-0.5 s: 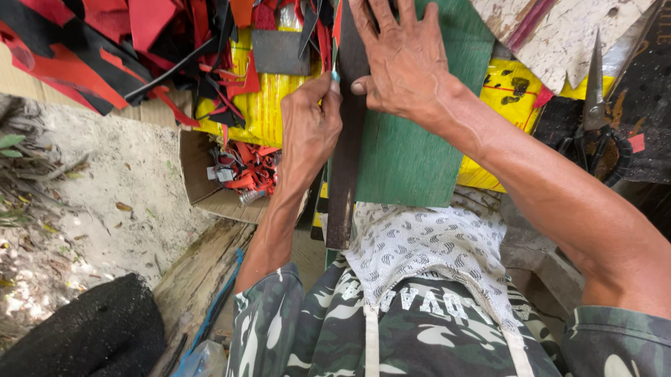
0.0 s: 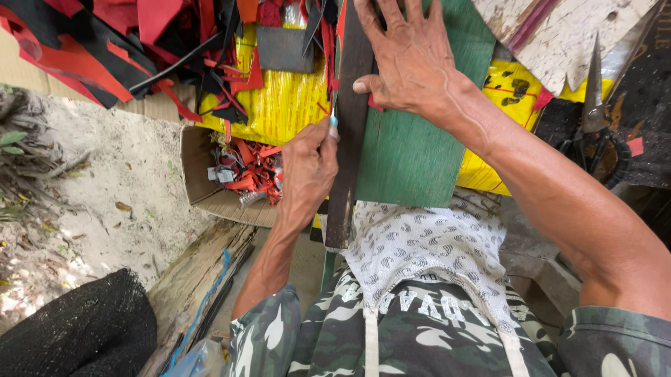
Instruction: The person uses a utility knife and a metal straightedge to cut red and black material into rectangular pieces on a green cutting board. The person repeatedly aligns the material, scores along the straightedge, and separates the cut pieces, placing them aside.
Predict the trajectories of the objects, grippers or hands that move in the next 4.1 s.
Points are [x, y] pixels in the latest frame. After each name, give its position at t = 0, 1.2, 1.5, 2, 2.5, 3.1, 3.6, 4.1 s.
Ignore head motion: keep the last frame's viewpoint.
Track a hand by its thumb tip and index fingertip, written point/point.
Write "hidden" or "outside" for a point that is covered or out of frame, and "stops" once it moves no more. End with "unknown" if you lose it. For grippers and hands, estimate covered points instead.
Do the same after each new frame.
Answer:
light blue utility knife: [333, 121] [341, 9] [341, 17] [338, 64] [315, 100] [188, 79] [298, 195] [283, 174]
long dark metal straightedge: [349, 120] [349, 120] [349, 120] [349, 120] [349, 120] [349, 120] [340, 116] [320, 76]
red, black and orange patchwork piece: [373, 101] [373, 101] [373, 101] [373, 101] [373, 101] [373, 101] [393, 63] [629, 41]
thin red offcut strip: hidden hidden hidden [339, 27] [339, 27] [204, 50] [210, 70] hidden
left hand: [329, 128]/[330, 117] [340, 7]/[343, 33] [340, 21]/[337, 33] [335, 74]/[332, 73] [334, 104]/[316, 87] [215, 72]/[202, 65] [325, 205]/[307, 188] [305, 172]/[291, 165]
right hand: [359, 91]/outside [359, 95]/outside [363, 94]/outside [361, 94]/outside [360, 89]/outside [364, 83]/outside [376, 42]/outside [583, 61]/[596, 26]

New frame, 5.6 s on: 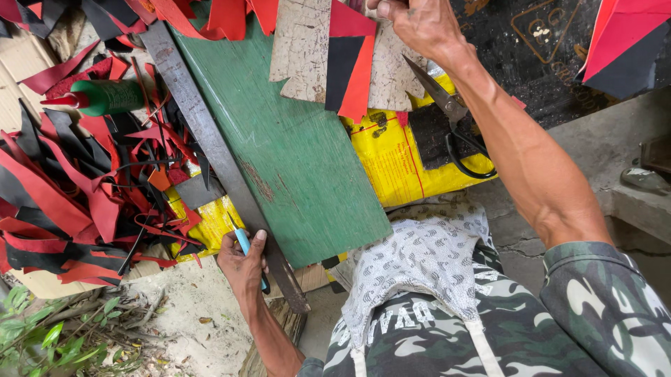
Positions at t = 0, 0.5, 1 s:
right hand: [385, 8]/[379, 12] [372, 13]/[372, 14] unknown

